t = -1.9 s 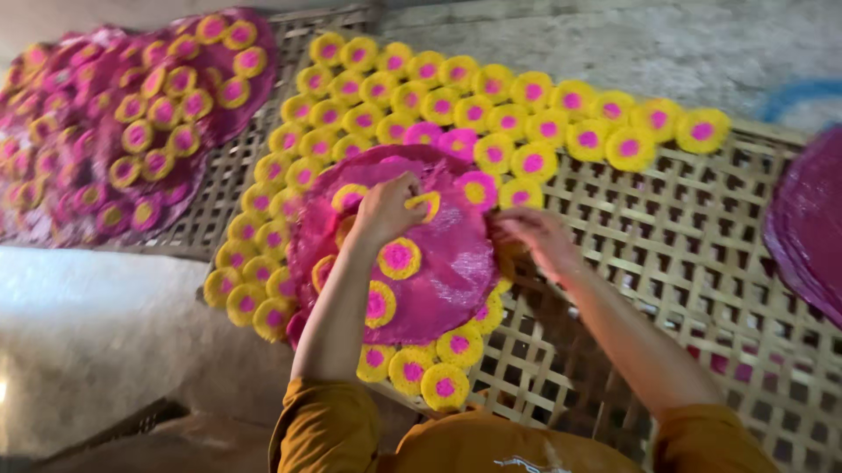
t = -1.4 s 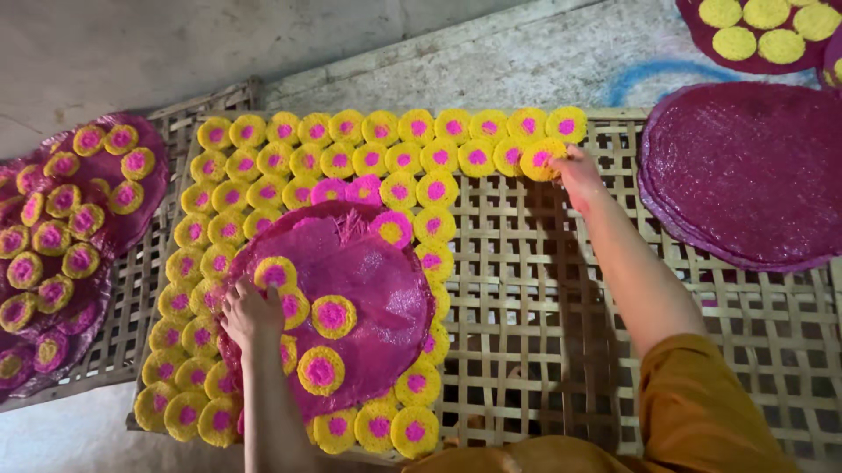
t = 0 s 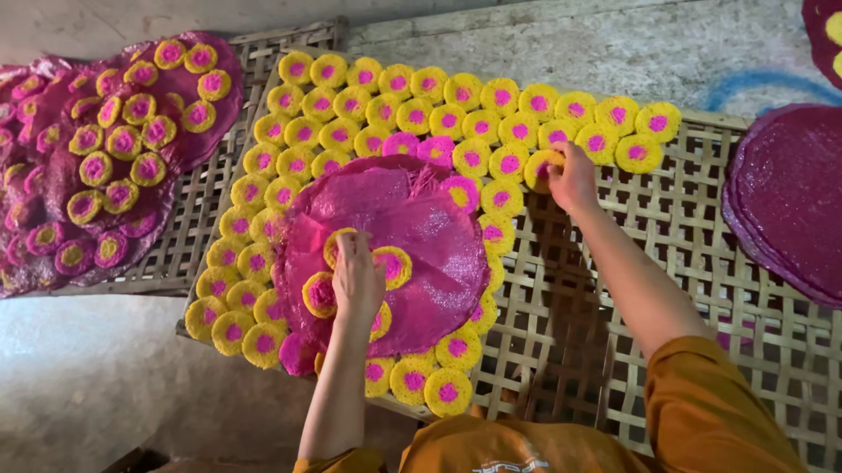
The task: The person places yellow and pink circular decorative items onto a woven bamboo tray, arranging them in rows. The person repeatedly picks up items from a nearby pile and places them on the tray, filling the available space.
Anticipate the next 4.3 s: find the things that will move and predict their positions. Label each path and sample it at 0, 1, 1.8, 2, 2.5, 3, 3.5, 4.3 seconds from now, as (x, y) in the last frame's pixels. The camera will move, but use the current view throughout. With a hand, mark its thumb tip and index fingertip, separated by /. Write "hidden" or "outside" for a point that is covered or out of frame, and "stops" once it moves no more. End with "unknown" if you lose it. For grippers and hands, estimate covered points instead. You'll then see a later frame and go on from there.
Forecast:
yellow disc with pink center: (345, 247) (533, 188) (524, 200) stops
yellow disc with pink center: (389, 267) (356, 241) (540, 226) (534, 223) (512, 239) stops
yellow disc with pink center: (372, 319) (372, 319) (372, 319) (384, 313) (506, 288) (531, 253) (500, 256) (500, 256)
yellow disc with pink center: (322, 294) (322, 294) (322, 294) (322, 294) (322, 294) (352, 288) (505, 304) hidden
left hand: (381, 267)/(369, 241) (352, 246)/(329, 229) (391, 304)/(391, 272) (388, 304)/(383, 287) (451, 305)/(443, 274) (350, 291)/(339, 278) (498, 289)/(493, 262) (441, 296)/(431, 279)
right hand: (550, 164)/(554, 147) (540, 193)/(551, 170) (545, 222)/(553, 202) (545, 217)/(553, 194) (520, 288)/(523, 266) (544, 247)/(555, 222) (518, 305)/(510, 288) (475, 254)/(489, 236)

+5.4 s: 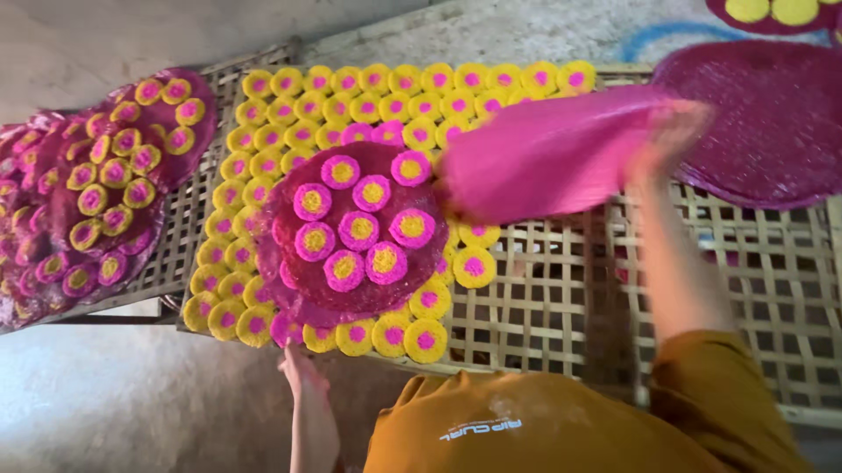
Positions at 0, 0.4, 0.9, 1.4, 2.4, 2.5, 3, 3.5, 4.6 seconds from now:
round magenta plastic sheet: (553, 155) (669, 113) (702, 146) stops
pink disc with yellow center: (412, 227) (412, 227) (412, 227) (430, 255) (429, 319) (431, 317) (457, 302) stops
pink disc with yellow center: (385, 261) (385, 261) (385, 261) (385, 261) (367, 262) (370, 259) (401, 292) (455, 342) (456, 350)
pink disc with yellow center: (410, 168) (410, 168) (410, 168) (410, 168) (410, 168) (410, 168) (410, 168) (410, 168) (500, 140)
pink disc with yellow center: (341, 172) (341, 172) (341, 172) (341, 172) (341, 172) (341, 172) (341, 172) (341, 172) (326, 160)
left hand: (290, 327)/(290, 330) (251, 351)/(280, 330) (375, 245)/(357, 230) (444, 264)/(431, 244) (369, 263)/(362, 244) (367, 264)/(359, 245) (412, 311)/(406, 288) (391, 303)/(385, 288) (372, 164)/(348, 149)
right hand: (664, 113)/(664, 113) (789, 161)/(764, 160) (608, 228)/(619, 207) (457, 256)/(445, 252) (439, 314)/(439, 304) (433, 314)/(430, 309) (437, 303)/(429, 307) (461, 340)/(464, 320) (506, 139)/(503, 130)

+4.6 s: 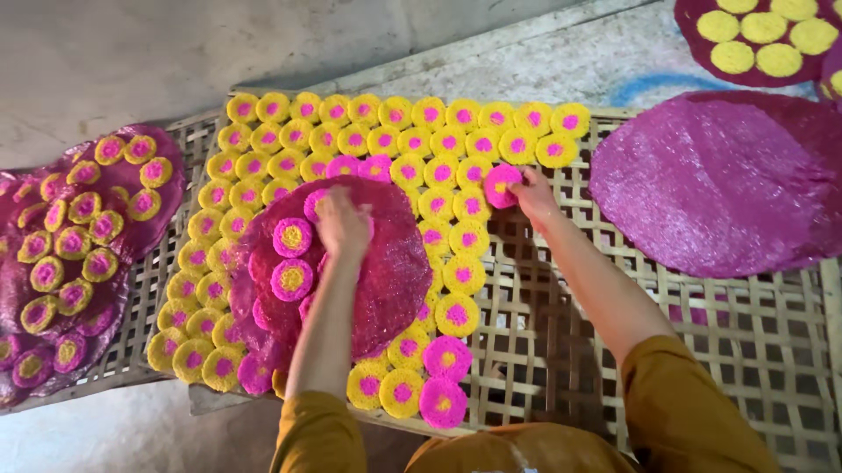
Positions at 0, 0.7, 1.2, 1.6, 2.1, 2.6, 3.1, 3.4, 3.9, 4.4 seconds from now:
pink disc with yellow center: (322, 205) (468, 207) (555, 183) (562, 175) (570, 175) (557, 182) (525, 187) stops
pink disc with yellow center: (354, 231) (354, 231) (359, 233) (443, 219) (465, 230) (473, 225) (513, 216) (499, 221) (475, 214) (475, 214)
pink disc with yellow center: (292, 236) (292, 236) (292, 236) (292, 236) (292, 236) (292, 236) (292, 236) (296, 240) (447, 251) (504, 240)
left hand: (370, 206)/(346, 190) (453, 222)/(441, 192) (353, 237)/(342, 222) (436, 223)/(428, 218) (461, 237)/(451, 231) (482, 232)/(473, 225) (369, 225)/(356, 210) (300, 250)/(275, 243) (437, 273)/(428, 254) (341, 265)/(329, 249)
right hand: (508, 183)/(506, 173) (480, 195)/(471, 194) (555, 182)/(567, 169) (535, 193)/(540, 186) (570, 171)/(576, 165) (555, 180)/(573, 168) (524, 212)/(525, 197) (521, 208)/(528, 187) (468, 248)/(462, 243) (510, 234)/(522, 222)

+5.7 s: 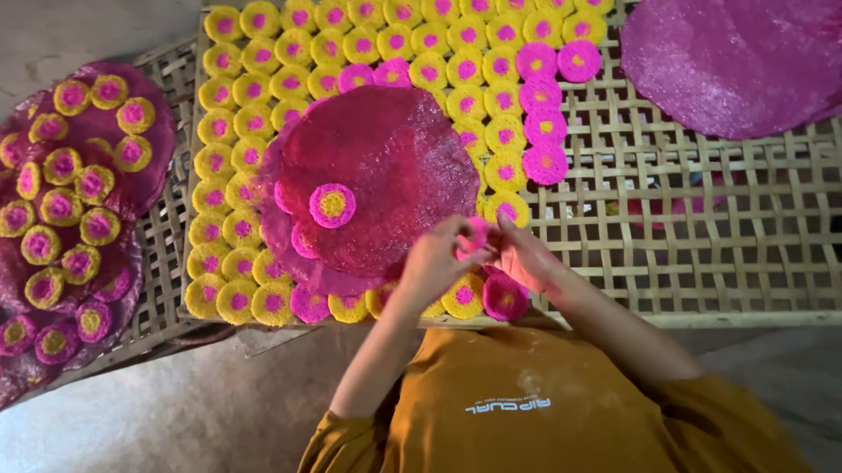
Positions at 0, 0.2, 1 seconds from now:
pink disc with yellow center: (474, 236) (526, 211) (544, 191)
pink disc with yellow center: (331, 205) (331, 205) (514, 241)
left hand: (465, 247)/(455, 233) (393, 210)/(374, 192) (495, 253)/(477, 220)
right hand: (496, 218)/(479, 224) (527, 208)/(522, 197) (529, 231)/(514, 226)

